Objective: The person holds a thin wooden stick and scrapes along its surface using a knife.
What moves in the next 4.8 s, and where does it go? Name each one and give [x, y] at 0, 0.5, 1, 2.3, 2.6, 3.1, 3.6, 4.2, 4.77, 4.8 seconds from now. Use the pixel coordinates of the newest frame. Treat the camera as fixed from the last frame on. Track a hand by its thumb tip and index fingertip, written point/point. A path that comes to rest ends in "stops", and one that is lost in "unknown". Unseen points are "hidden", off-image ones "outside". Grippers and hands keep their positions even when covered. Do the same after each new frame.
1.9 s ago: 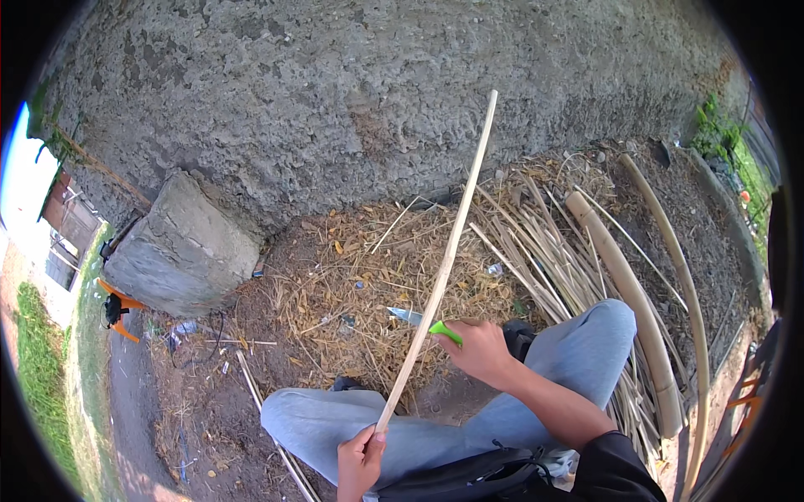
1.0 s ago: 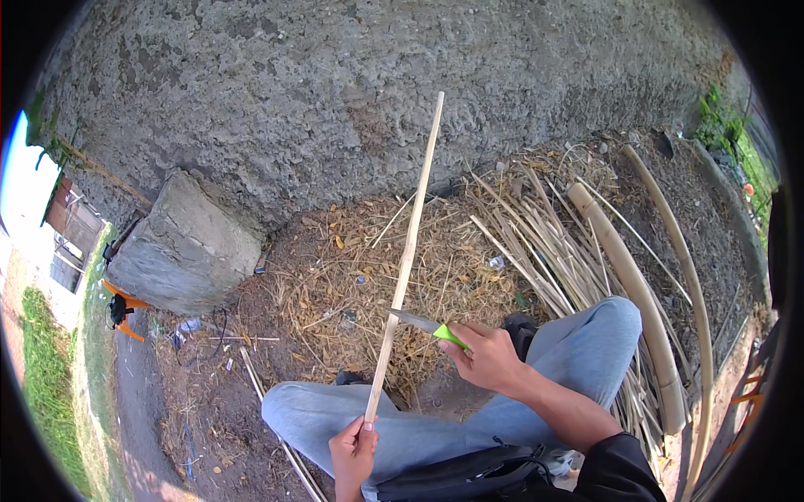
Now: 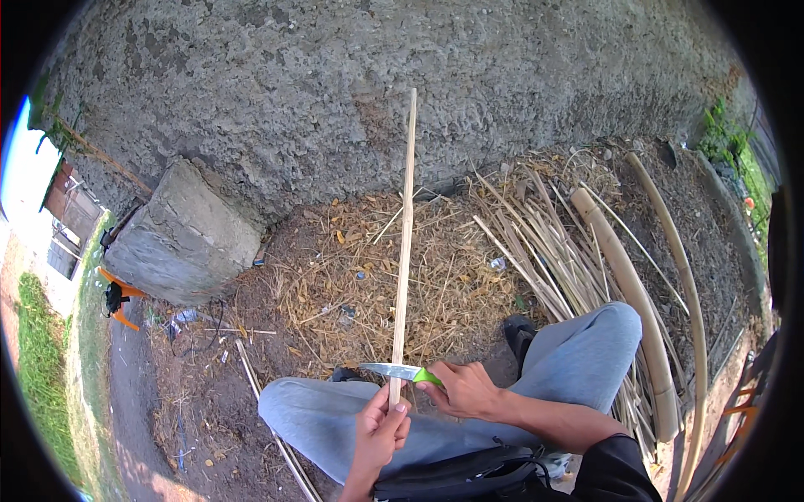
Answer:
thin wooden stick: [404, 257] [407, 265] [417, 270] [441, 263] [418, 255] [443, 285] [428, 261] [429, 251] [445, 287] [444, 289]
green-handled knife: [417, 374] [410, 392] [434, 315] [444, 307] [404, 377] [464, 273] [410, 364] [403, 382] [463, 277] [462, 281]
left hand: [403, 403]/[405, 381] [401, 395]/[410, 405] [405, 397]/[414, 396] [388, 418]/[397, 431] [390, 403]/[399, 415] [392, 433]/[398, 448] [384, 411]/[393, 418] [397, 406]/[396, 393] [384, 442]/[379, 429] [381, 443]/[377, 431]
right hand: [422, 387]/[436, 376] [418, 402]/[425, 389] [436, 326]/[444, 323] [443, 321]/[452, 319] [410, 380]/[423, 371] [459, 287]/[468, 291] [417, 370]/[426, 362] [407, 394]/[417, 382] [458, 293]/[465, 299] [460, 293]/[467, 298]

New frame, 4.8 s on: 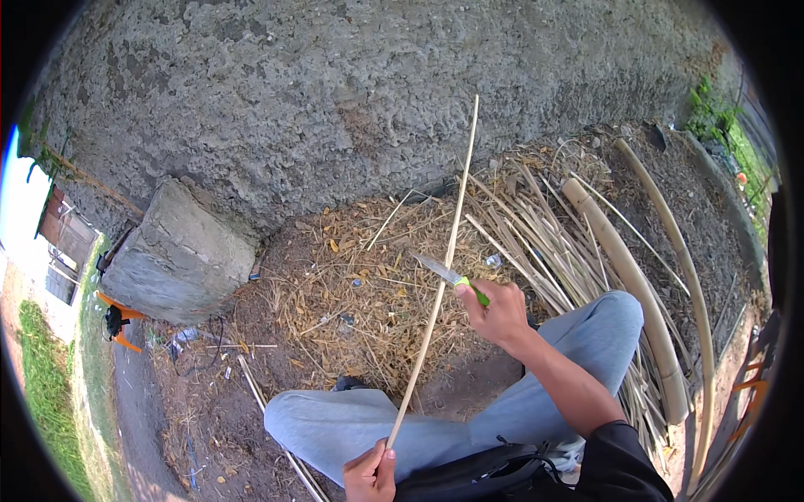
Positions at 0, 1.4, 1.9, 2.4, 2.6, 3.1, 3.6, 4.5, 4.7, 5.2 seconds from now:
thin wooden stick: [441, 291] [406, 291] [403, 313] [422, 329] [432, 330] [372, 334] [409, 335] [385, 321] [386, 323] [401, 327]
green-handled knife: [459, 281] [410, 332] [432, 305] [480, 269] [471, 276] [505, 351] [438, 299] [392, 341] [404, 347] [414, 371]
left hand: [389, 449]/[384, 437] [367, 466]/[379, 465] [359, 476]/[373, 477] [367, 486]/[376, 490] [363, 488]/[373, 493] [346, 484]/[356, 485] [357, 492]/[365, 499] [367, 446]/[346, 430] [365, 450]/[362, 441] [372, 455]/[389, 458]
right hand: [457, 293]/[465, 299] [425, 326]/[435, 325] [439, 310]/[451, 311] [465, 275]/[460, 290] [460, 295]/[468, 316] [506, 367]/[511, 352] [408, 323]/[410, 330] [380, 361]/[383, 350] [409, 360]/[410, 345] [419, 381]/[431, 369]

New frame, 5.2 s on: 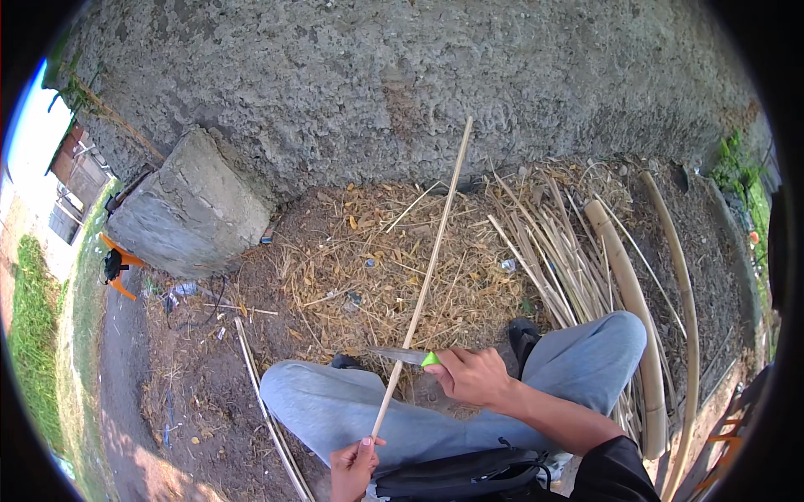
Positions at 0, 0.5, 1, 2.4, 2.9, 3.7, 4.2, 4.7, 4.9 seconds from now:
thin wooden stick: [416, 314] [419, 321] [421, 325] [411, 323] [405, 321] [424, 332] [436, 364] [456, 372] [432, 348]
green-handled knife: [426, 359] [418, 369] [435, 334] [432, 335] [429, 319] [465, 275] [507, 257] [522, 266] [498, 276]
left hand: [366, 439]/[381, 445] [367, 446]/[382, 458] [368, 448]/[381, 455] [371, 447]/[382, 454] [368, 447]/[380, 463] [358, 471]/[366, 484] [348, 493]/[351, 501] [363, 495]/[365, 501] [357, 481]/[360, 487]
right hand: [429, 370]/[442, 360] [427, 365]/[442, 361] [442, 338]/[453, 337] [431, 344]/[445, 342] [430, 330]/[446, 329] [470, 280]/[478, 286] [503, 256]/[512, 270] [530, 264]/[515, 280] [505, 274]/[486, 293]

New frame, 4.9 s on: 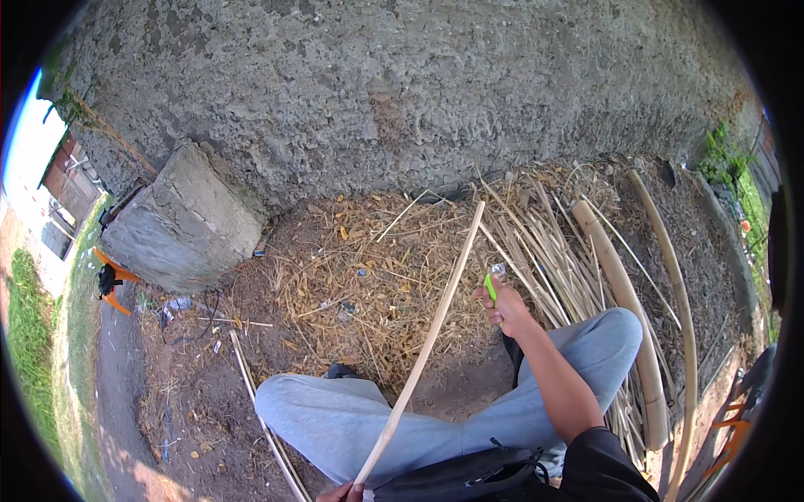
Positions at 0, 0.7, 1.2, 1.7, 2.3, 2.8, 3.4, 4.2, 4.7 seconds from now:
thin wooden stick: [426, 351] [419, 358] [428, 348] [430, 348] [439, 339] [448, 334] [445, 337] [442, 324] [447, 320]
green-handled knife: [487, 279] [446, 318] [461, 310] [464, 311] [465, 314] [473, 310] [467, 313] [461, 318] [465, 307]
left hand: [358, 486]/[362, 492] [371, 447]/[363, 442] [404, 387]/[394, 372] [401, 379]/[401, 378] [408, 379]/[408, 382] [415, 379]/[411, 379] [406, 382]/[414, 375] [406, 367]/[408, 377] [382, 356]/[374, 343]
right hand: [494, 276]/[477, 297] [423, 337]/[427, 346] [429, 327]/[434, 334] [431, 328]/[436, 334] [439, 326]/[436, 331] [449, 320]/[442, 324] [444, 324]/[439, 332] [441, 327]/[432, 331] [445, 321]/[436, 318]

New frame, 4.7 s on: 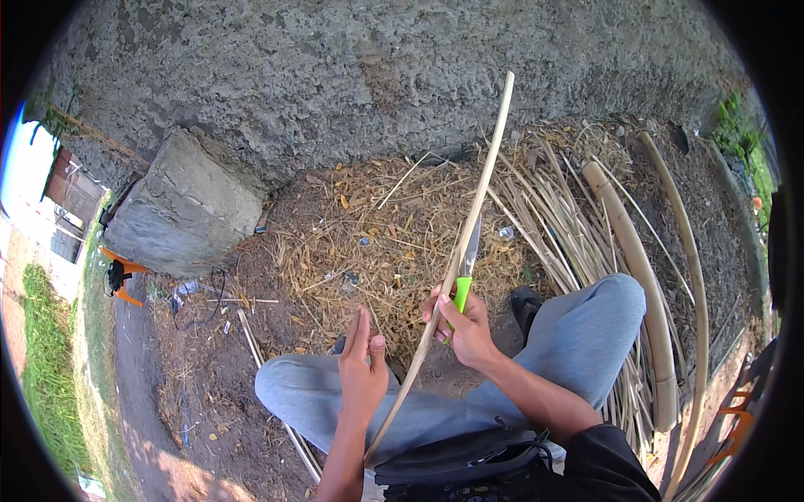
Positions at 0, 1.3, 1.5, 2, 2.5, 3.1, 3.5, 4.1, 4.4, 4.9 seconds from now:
thin wooden stick: [445, 294] [426, 308] [400, 318] [400, 308] [389, 305] [382, 324] [398, 311] [395, 306] stops
green-handled knife: [464, 280] [442, 285] [423, 313] [410, 341] [401, 335] [412, 321] [398, 347] [405, 342] stops
left hand: [378, 334]/[370, 320] [418, 382]/[423, 379] [393, 373]/[399, 374] [386, 380]/[382, 374] [377, 383]/[368, 376] [366, 399]/[360, 390] [379, 388]/[372, 382] [385, 379]/[387, 377] stops
right hand: [442, 295]/[432, 292] [435, 301]/[434, 292] [428, 325]/[434, 310] [414, 351]/[420, 335] [404, 344]/[412, 327] [417, 331]/[423, 315] [403, 359]/[410, 340] [403, 357]/[416, 342] [409, 351]/[418, 341] [406, 357]/[419, 344]

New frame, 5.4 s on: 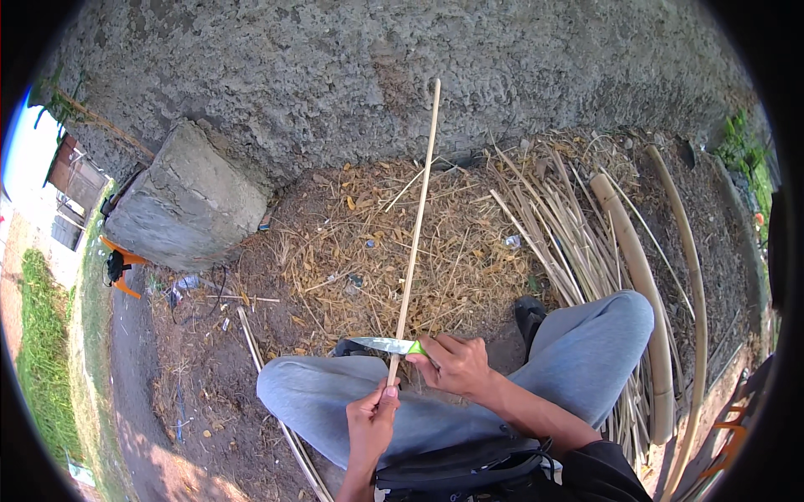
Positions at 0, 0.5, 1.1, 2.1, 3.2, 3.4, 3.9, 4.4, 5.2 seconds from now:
thin wooden stick: [404, 306] [406, 297] [420, 308] [406, 304] [405, 305] [406, 306] [406, 308] [409, 307] [422, 336]
green-handled knife: [412, 348] [413, 344] [487, 256] [403, 363] [419, 335] [412, 353] [422, 333] [427, 319] [491, 237]
left hand: [392, 388]/[398, 381] [394, 389]/[398, 383] [386, 415]/[390, 414] [387, 390]/[391, 383] [386, 399]/[392, 394] [385, 401]/[392, 397] [378, 422]/[385, 429] [375, 433]/[380, 451] [357, 459]/[355, 481]
right hand: [409, 357]/[422, 341] [412, 354]/[423, 337] [483, 267]/[483, 275] [406, 367]/[421, 352] [409, 364]/[425, 350] [412, 356]/[428, 345] [421, 336]/[437, 328] [436, 309]/[451, 305] [487, 238]/[498, 257]

